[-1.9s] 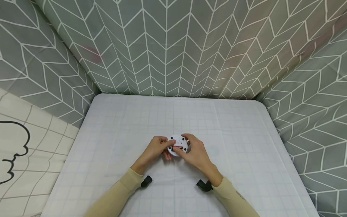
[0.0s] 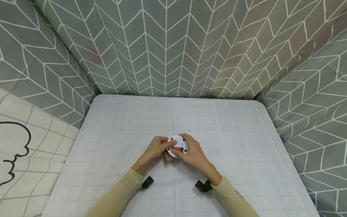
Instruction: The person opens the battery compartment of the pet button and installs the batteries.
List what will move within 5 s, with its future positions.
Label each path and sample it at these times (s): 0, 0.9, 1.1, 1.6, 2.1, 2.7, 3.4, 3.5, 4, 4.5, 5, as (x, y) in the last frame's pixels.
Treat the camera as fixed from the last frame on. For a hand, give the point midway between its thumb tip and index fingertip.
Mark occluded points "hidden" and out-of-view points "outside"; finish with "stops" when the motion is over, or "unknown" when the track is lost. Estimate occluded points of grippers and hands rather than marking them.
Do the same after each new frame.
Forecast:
white battery cover: hidden hidden hidden (197, 148) (198, 147) (198, 148) (189, 147) (186, 147) (182, 149) (179, 149) (178, 150)
right hand: (173, 145) (183, 143) (186, 143) (195, 144) (198, 149) (197, 151) (188, 149) (185, 150) (180, 151) (177, 152) (176, 153)

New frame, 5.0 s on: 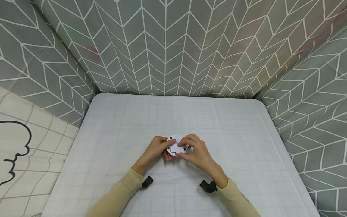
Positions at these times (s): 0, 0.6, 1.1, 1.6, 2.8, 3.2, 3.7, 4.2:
right hand: (176, 152) (176, 153) (176, 153) (177, 151) (176, 145) (175, 146) (177, 145) (178, 143)

